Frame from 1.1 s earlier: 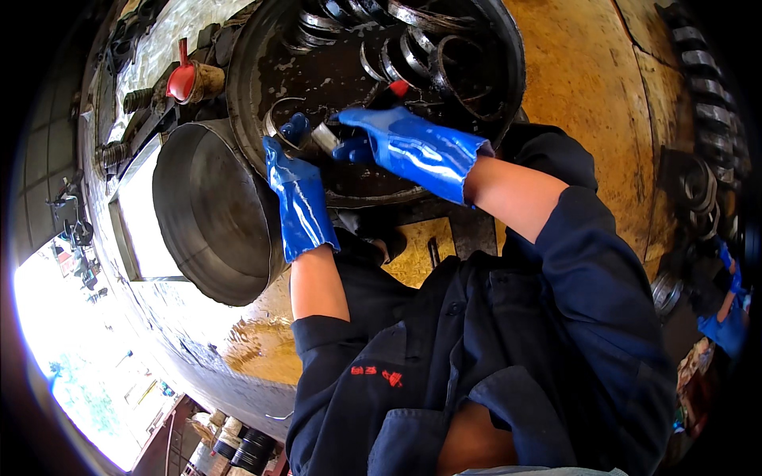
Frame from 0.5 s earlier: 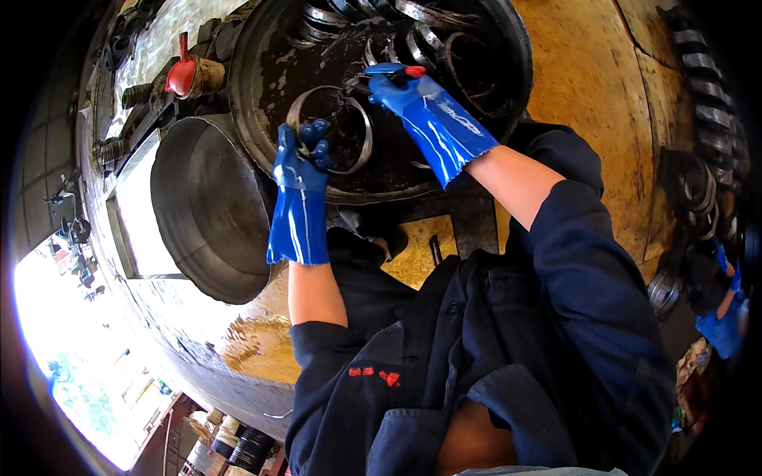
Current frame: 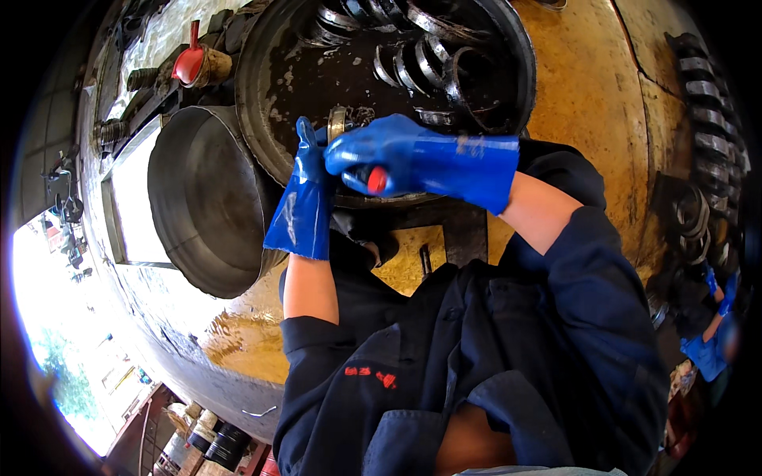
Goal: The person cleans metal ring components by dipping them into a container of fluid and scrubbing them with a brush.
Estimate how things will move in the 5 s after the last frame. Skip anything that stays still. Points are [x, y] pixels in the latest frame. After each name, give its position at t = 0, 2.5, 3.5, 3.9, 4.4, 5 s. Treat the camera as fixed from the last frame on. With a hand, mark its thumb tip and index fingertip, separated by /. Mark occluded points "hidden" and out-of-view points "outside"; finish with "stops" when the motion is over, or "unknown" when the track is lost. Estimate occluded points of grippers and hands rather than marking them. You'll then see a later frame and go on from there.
shiny metal ring: [337, 133] [295, 123] [333, 137] [319, 147] [314, 134] [311, 133]
brush with red-tipped black handle: [363, 175] [390, 100] [368, 122] [353, 139] [358, 84] [386, 99]
left hand: [301, 123]/[339, 132] [221, 155]/[269, 162] [335, 141]/[322, 131] [333, 134]/[324, 123] [329, 134]/[318, 129] [304, 142]/[295, 138]
right hand: [352, 173]/[333, 163] [369, 104]/[369, 111] [377, 123]/[377, 112] [331, 154]/[314, 140] [343, 96]/[342, 101] [374, 107]/[380, 117]

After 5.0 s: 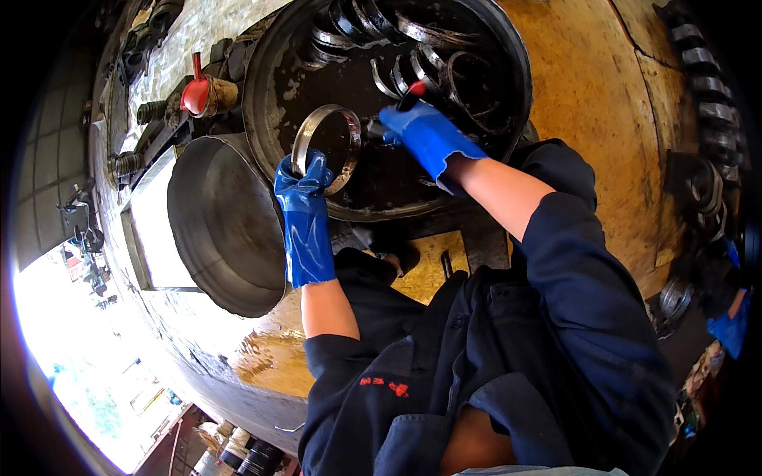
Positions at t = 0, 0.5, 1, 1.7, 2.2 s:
shiny metal ring: [326, 149] [330, 148] [331, 140] [336, 128] [344, 154]
brush with red-tipped black handle: [395, 109] [369, 105] [412, 83] [396, 115] [387, 128]
left hand: [320, 158]/[311, 155] [334, 147]/[332, 142] [314, 149]/[309, 146] [318, 151]/[314, 142] [333, 154]/[322, 145]
right hand: [384, 118]/[392, 128] [352, 116]/[352, 121] [398, 89]/[386, 85] [377, 131]/[385, 135] [378, 124]/[375, 114]

